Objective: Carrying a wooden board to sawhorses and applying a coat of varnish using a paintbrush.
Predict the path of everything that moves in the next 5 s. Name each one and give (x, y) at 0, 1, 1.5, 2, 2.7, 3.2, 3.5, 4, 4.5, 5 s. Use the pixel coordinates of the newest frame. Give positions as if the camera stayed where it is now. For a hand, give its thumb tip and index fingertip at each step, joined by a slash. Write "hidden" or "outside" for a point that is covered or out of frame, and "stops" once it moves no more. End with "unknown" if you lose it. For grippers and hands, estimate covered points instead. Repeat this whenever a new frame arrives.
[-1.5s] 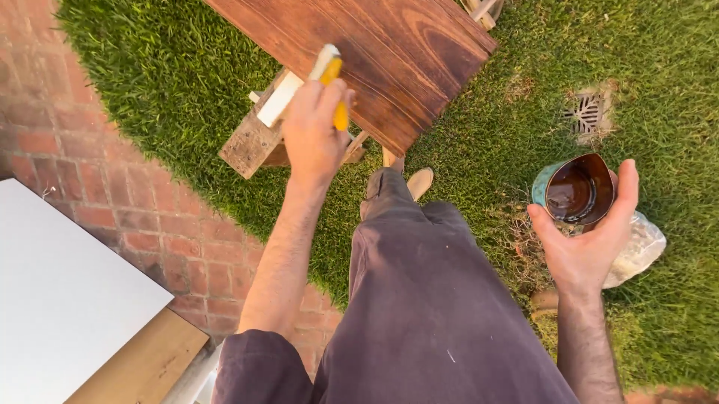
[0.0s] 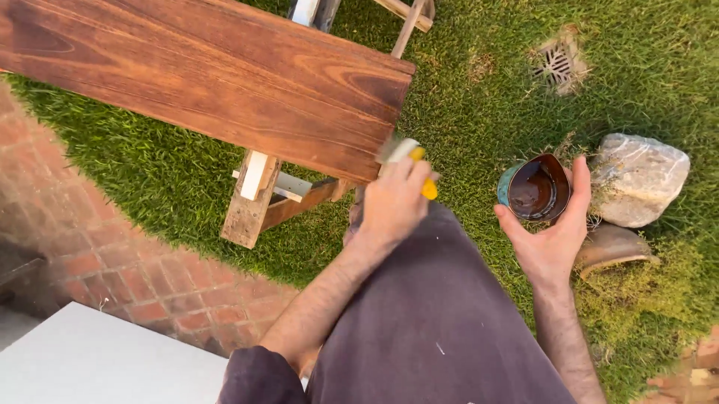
yellow-handled paintbrush: (412, 157) (240, 4) (430, 131) (468, 172) (427, 197) (354, 172) (294, 156) (211, 154) (354, 182) (342, 186)
teal varnish can: (535, 189) (542, 175) (523, 168) (472, 170) (464, 186) (444, 171) (436, 164) (444, 165) (449, 161) (443, 159)
left hand: (423, 177)/(421, 168) outside (429, 125)/(428, 124) (468, 186)/(468, 190) (423, 173)/(426, 185) (296, 151)/(331, 163) (228, 151)/(267, 154) (197, 145)/(207, 149) (376, 193)/(370, 191) (196, 141)/(197, 145)
right hand: (500, 206)/(584, 161) (506, 186)/(595, 150) (488, 183)/(573, 138) (443, 199)/(505, 134) (441, 214)/(492, 146) (418, 200)/(474, 125) (413, 193)/(467, 118) (423, 192)/(471, 126) (432, 183)/(478, 123) (423, 181)/(468, 124)

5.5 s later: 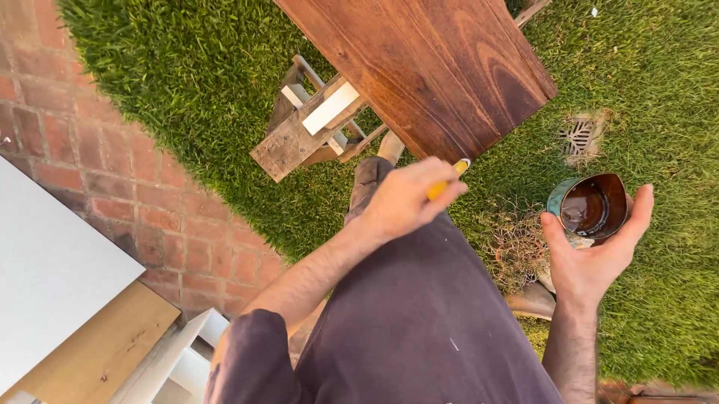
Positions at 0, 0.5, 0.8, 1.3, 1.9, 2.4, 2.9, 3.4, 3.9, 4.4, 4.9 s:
yellow-handled paintbrush: (452, 175) (321, 36) (483, 193) (452, 106) outside (527, 144) outside (592, 52) outside outside (613, 156)
teal varnish can: (589, 206) (592, 221) (601, 224) (614, 233) (624, 224) (644, 218) (658, 227) (666, 228) (677, 235) (671, 223) (667, 242)
left hand: (461, 188)/(458, 187) (318, 37)/(332, 26) (490, 202)/(479, 195) unknown
right hand: (549, 210)/(649, 192) (553, 223)/(651, 207) (560, 223)/(659, 210) (575, 230)/(675, 226) (584, 224)/(687, 218) (599, 216)/(706, 215) (612, 222)/outside (621, 220)/outside (630, 225)/outside (622, 217)/outside (619, 233)/outside

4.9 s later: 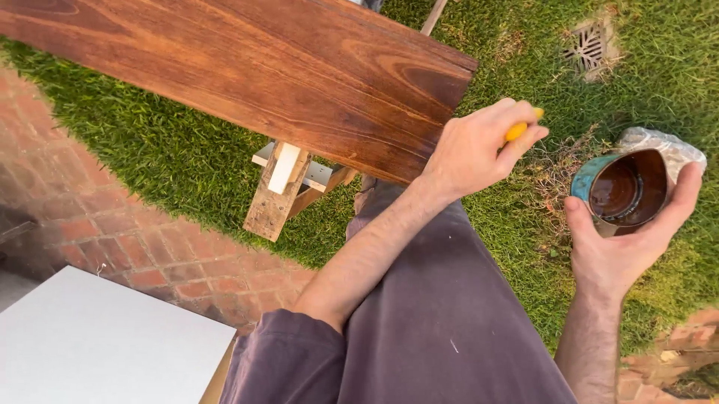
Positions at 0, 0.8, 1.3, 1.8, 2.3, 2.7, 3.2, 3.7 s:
yellow-handled paintbrush: (526, 123) (495, 182) (175, 90) (405, 193) (335, 152) (417, 229) (421, 234) (356, 329)
teal varnish can: (621, 189) (611, 209) (607, 216) (602, 239) (616, 271) (597, 304) (579, 363) (473, 365)
left hand: (534, 128)/(521, 129) (490, 195)/(499, 184) (196, 75)/(194, 75) (405, 191)/(408, 193) (347, 175)/(361, 168) (423, 233)/(425, 220) (434, 251)/(442, 244) (358, 343)/(365, 316)
right hand: (570, 194)/(694, 168) (562, 214)/(677, 191) (558, 221)/(670, 198) (559, 241)/(660, 225) (571, 267)/(671, 258) (558, 299)/(628, 292) (543, 356)/(629, 371) (449, 353)/(512, 376)

